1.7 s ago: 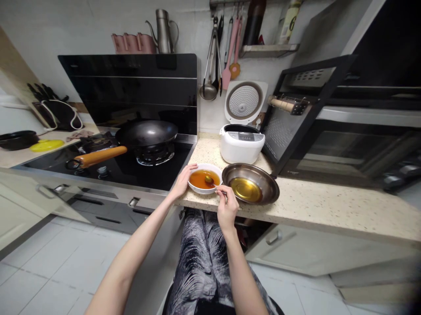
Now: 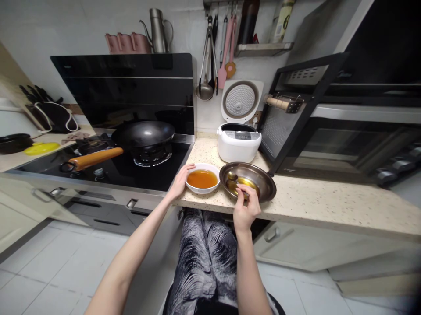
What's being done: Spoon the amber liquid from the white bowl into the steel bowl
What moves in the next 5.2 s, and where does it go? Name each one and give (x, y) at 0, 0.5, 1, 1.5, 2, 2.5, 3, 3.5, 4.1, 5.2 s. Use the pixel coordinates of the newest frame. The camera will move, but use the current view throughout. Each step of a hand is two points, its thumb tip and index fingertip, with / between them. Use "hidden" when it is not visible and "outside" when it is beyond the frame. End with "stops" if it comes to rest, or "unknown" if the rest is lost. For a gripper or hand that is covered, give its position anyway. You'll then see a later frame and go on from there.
metal spoon: (236, 182) (234, 183) (228, 182) (210, 184) (210, 185) (214, 184) (224, 182) (237, 182) (234, 183) (210, 184)
right hand: (240, 191)/(238, 187) (240, 199)/(228, 188) (237, 194)/(233, 192) (214, 193)/(208, 191) (216, 191)/(212, 190) (221, 192)/(217, 190) (235, 192)/(232, 191) (242, 191)/(240, 189) (238, 197)/(227, 189) (214, 191)/(210, 189)

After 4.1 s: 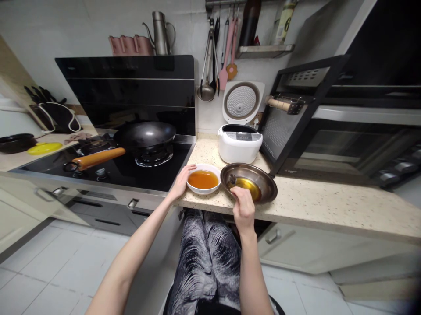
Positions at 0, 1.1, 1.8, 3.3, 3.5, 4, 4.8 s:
metal spoon: (235, 184) (211, 185) (215, 184) (238, 186) (236, 184) (236, 184) (212, 185)
right hand: (239, 198)/(228, 190) (215, 192)/(211, 190) (223, 191)/(218, 190) (241, 193)/(237, 189) (239, 196)/(230, 190) (242, 195)/(239, 192) (217, 190)/(213, 188)

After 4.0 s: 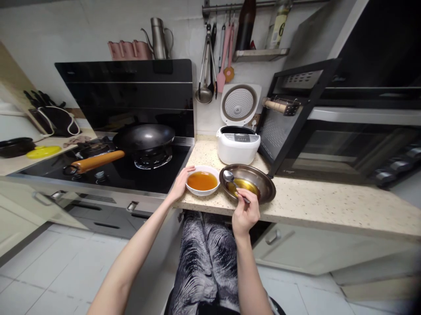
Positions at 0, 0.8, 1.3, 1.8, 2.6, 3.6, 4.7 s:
metal spoon: (234, 185) (211, 186) (213, 185) (218, 184) (236, 184) (230, 184) (212, 185)
right hand: (241, 196)/(238, 192) (216, 191)/(211, 189) (222, 191)/(217, 191) (228, 192)/(224, 190) (241, 191)/(240, 189) (237, 196)/(233, 192) (219, 191)/(217, 190)

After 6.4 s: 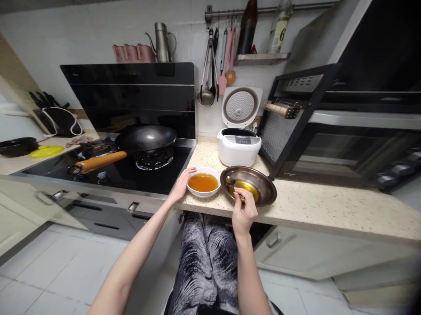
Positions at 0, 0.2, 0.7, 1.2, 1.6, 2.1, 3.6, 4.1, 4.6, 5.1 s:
metal spoon: (234, 186) (233, 187) (237, 188) (214, 185) (210, 188) (214, 187) (237, 188) (235, 186) (223, 186) (212, 188)
right hand: (238, 194)/(234, 191) (233, 196)/(228, 191) (239, 197)/(233, 191) (220, 196)/(215, 193) (215, 194)/(210, 191) (223, 193)/(218, 192) (241, 196)/(237, 192) (238, 199)/(231, 193) (229, 197)/(225, 196) (218, 194)/(212, 192)

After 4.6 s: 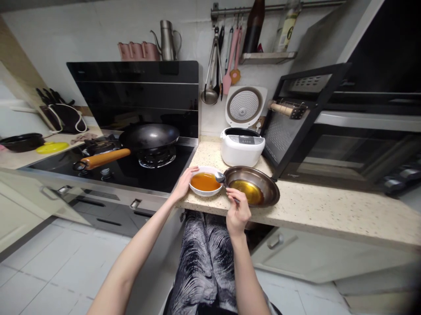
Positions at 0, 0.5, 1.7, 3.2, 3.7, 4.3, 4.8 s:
metal spoon: (226, 186) (215, 188) (233, 185) (232, 185) (215, 188) (214, 187) (219, 187)
right hand: (232, 197)/(228, 196) (220, 194)/(215, 192) (244, 196)/(241, 195) (238, 198)/(235, 195) (218, 194)/(213, 192) (223, 193)/(219, 191) (229, 194)/(225, 193)

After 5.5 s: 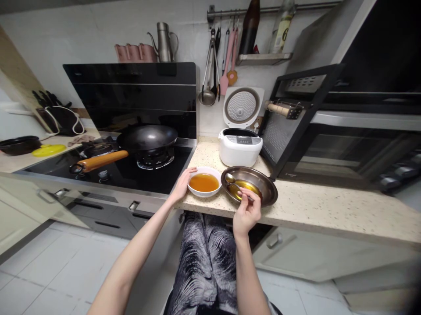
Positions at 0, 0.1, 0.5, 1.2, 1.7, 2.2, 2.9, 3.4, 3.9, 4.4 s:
metal spoon: (237, 186) (238, 186) (236, 188) (234, 186) (213, 187) (214, 188) (220, 186) (235, 185) (236, 187) (238, 187)
right hand: (245, 195)/(242, 193) (244, 195)/(242, 193) (239, 197)/(234, 192) (239, 198)/(236, 194) (218, 194)/(212, 192) (221, 193)/(217, 191) (230, 195)/(227, 194) (244, 196)/(242, 193) (237, 198)/(230, 191) (242, 197)/(238, 193)

